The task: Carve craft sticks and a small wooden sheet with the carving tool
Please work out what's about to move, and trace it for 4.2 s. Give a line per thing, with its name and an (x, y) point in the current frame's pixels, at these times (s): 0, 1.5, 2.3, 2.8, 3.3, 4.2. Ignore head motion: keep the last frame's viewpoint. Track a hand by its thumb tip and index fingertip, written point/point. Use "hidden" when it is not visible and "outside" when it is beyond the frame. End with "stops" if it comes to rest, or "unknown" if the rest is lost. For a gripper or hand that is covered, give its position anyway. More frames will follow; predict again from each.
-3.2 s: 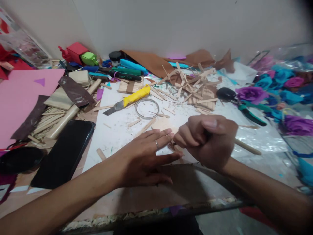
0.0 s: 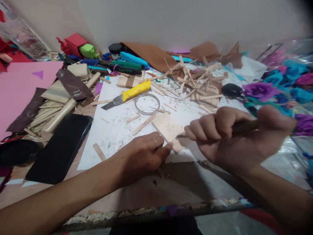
wooden-handled carving tool: (235, 129) (220, 129) (191, 143) (186, 140) (186, 142) (218, 139)
left hand: (170, 150)/(165, 155) (169, 151)/(166, 156) (166, 155)/(167, 156) (167, 155)/(168, 156) (169, 152)/(165, 158) (170, 151)/(168, 157)
right hand: (290, 98)/(235, 144) (239, 88)/(225, 141) (259, 122)/(222, 163) (204, 144)/(224, 165) (211, 149)/(223, 166) (226, 123)/(219, 150)

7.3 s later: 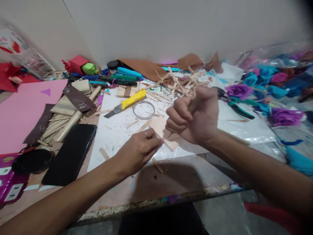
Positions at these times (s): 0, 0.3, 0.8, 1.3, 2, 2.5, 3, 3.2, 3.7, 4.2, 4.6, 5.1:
wooden-handled carving tool: (192, 108) (186, 112) (186, 119) (183, 121) (188, 112) (188, 113) (200, 115) (197, 121) (195, 123) (196, 123) (193, 127) (214, 111)
left hand: (161, 145)/(165, 146) (161, 144)/(163, 147) (159, 145)/(163, 148) (158, 144)/(161, 150) (161, 144)/(165, 146) (162, 144)/(165, 145) (162, 147)/(163, 150) (165, 144)/(161, 149) (166, 142)/(158, 150) (166, 145)/(160, 151) (166, 144)/(159, 150) (167, 145)/(164, 149)
right hand: (205, 74)/(196, 119) (198, 81)/(195, 119) (190, 98)/(194, 125) (185, 105)/(192, 128) (194, 91)/(193, 123) (191, 91)/(192, 122) (211, 90)/(207, 125) (206, 99)/(204, 129) (197, 108)/(204, 129) (199, 112)/(202, 130) (193, 119)/(200, 135) (217, 100)/(214, 122)

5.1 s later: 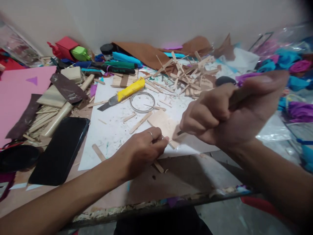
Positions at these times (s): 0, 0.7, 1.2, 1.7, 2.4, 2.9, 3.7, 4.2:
wooden-handled carving tool: (232, 102) (215, 104) (214, 113) (207, 118) (213, 115) (206, 120) (223, 105) (214, 111)
left hand: (167, 143)/(163, 147) (165, 140)/(167, 142) (168, 141)/(160, 148) (168, 141)/(157, 149) (164, 144)/(162, 150) (164, 144)/(161, 152) (165, 145)/(162, 148) (166, 143)/(163, 147)
right hand: (250, 84)/(229, 118) (251, 53)/(220, 115) (214, 92)/(223, 123) (210, 102)/(216, 128) (222, 101)/(218, 128) (207, 110)/(211, 130) (237, 80)/(227, 118) (218, 87)/(221, 122)

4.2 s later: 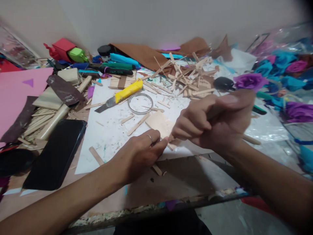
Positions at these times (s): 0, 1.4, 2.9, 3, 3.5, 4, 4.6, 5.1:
wooden-handled carving tool: (212, 113) (180, 129) (176, 133) (175, 133) (180, 137) (190, 136) (184, 133) (180, 132)
wooden craft stick: (168, 144) (148, 136) (146, 134) (146, 133) (142, 134) (144, 129) stops
left hand: (164, 145)/(161, 149) (160, 139)/(154, 137) (159, 136)/(151, 137) (158, 135)/(151, 136) (157, 135)/(151, 134) (152, 129)/(150, 129) (154, 130)/(156, 130) (154, 129)/(151, 128)
right hand: (215, 90)/(219, 124) (164, 135)/(167, 141) (164, 134)/(167, 140) (163, 133)/(167, 140) (160, 136)/(168, 140) (166, 137)/(158, 136) (162, 138)/(157, 136) (160, 137)/(156, 140)

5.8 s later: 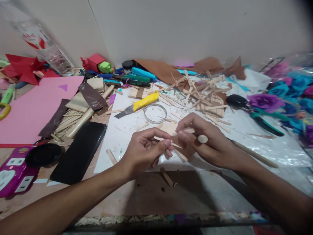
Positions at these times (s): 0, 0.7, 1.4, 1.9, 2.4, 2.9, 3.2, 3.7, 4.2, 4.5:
wooden-handled carving tool: (200, 140) (190, 154) (194, 147) (193, 148) (197, 134) (204, 134) (198, 136) (194, 139) stops
wooden craft stick: (166, 142) (160, 141) (160, 139) (162, 139) (155, 134) (159, 135) stops
left hand: (174, 139)/(170, 139) (167, 138)/(165, 146) (165, 140)/(165, 138) (166, 138)/(165, 142) (166, 132)/(164, 133) (168, 133)/(164, 135) stops
right hand: (180, 134)/(177, 135) (173, 140)/(178, 147) (176, 137)/(181, 147) (175, 139)/(180, 147) (180, 128)/(181, 136) (178, 132)/(180, 138) (177, 136)/(181, 144) (177, 139)/(185, 147) stops

